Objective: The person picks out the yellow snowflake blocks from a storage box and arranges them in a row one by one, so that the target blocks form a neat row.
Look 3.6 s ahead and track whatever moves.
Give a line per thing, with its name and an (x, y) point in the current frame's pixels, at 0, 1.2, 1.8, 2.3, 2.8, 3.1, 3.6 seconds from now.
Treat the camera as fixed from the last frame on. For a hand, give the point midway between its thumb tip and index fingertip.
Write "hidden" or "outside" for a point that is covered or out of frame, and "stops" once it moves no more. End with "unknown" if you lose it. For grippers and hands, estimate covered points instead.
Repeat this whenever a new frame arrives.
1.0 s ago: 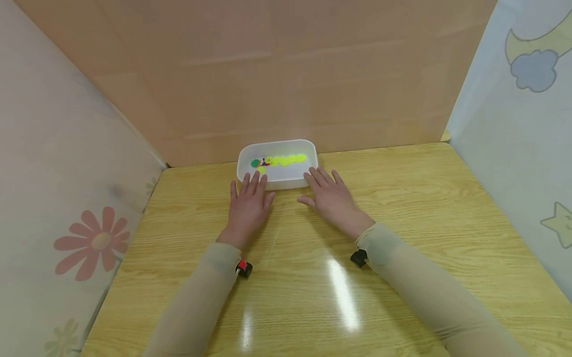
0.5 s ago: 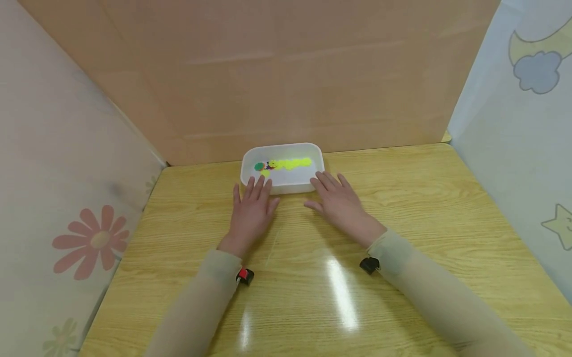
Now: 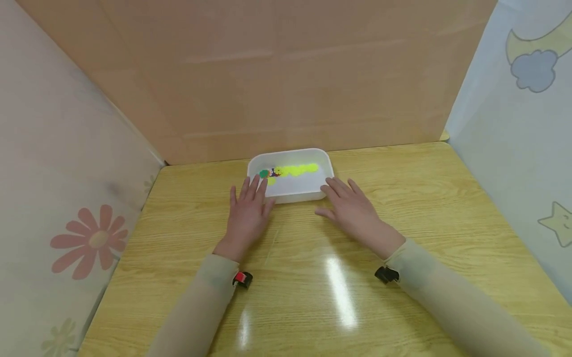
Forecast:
white plastic storage box: (290, 176) (306, 192) stops
yellow snowflake block: (271, 181) (271, 181) (271, 181) (271, 181) (271, 181) (271, 181) (275, 198)
left hand: (274, 190) (262, 180) (265, 183) stops
right hand: (325, 201) (347, 224) (348, 219) (320, 198) (302, 192) (294, 195) (289, 201)

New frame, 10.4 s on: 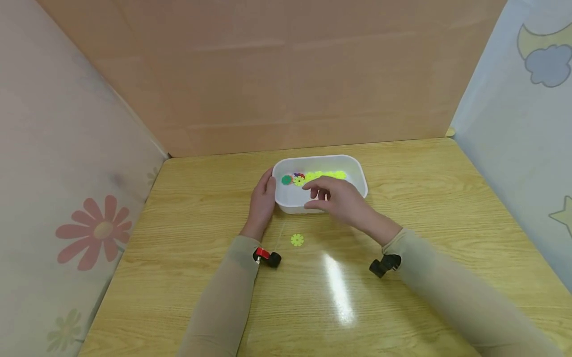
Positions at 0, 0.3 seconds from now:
right hand: (309, 201) (310, 181)

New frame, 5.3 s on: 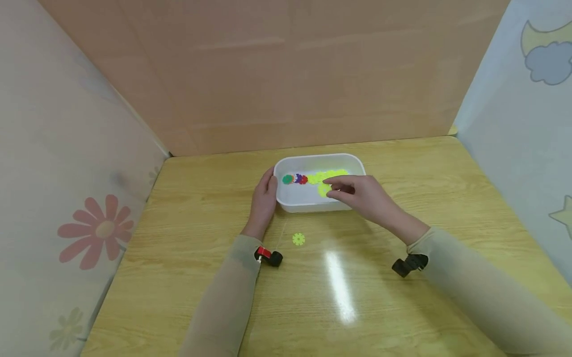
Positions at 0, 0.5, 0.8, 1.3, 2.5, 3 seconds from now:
yellow snowflake block: (324, 189) (323, 221) (320, 229) (316, 233) (312, 239) (311, 239)
right hand: (331, 192) (330, 221) (326, 229) (323, 234) (319, 240) (322, 210)

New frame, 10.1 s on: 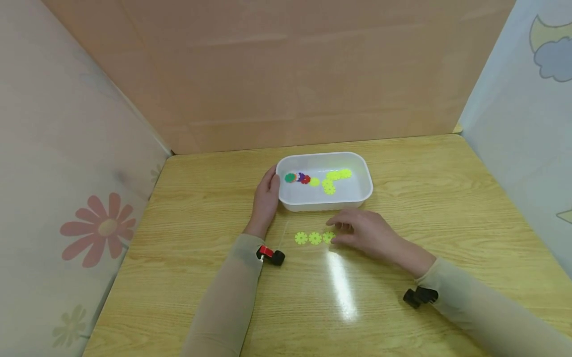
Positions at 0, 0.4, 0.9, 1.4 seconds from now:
right hand: (335, 235) (333, 207) (327, 178) (319, 174)

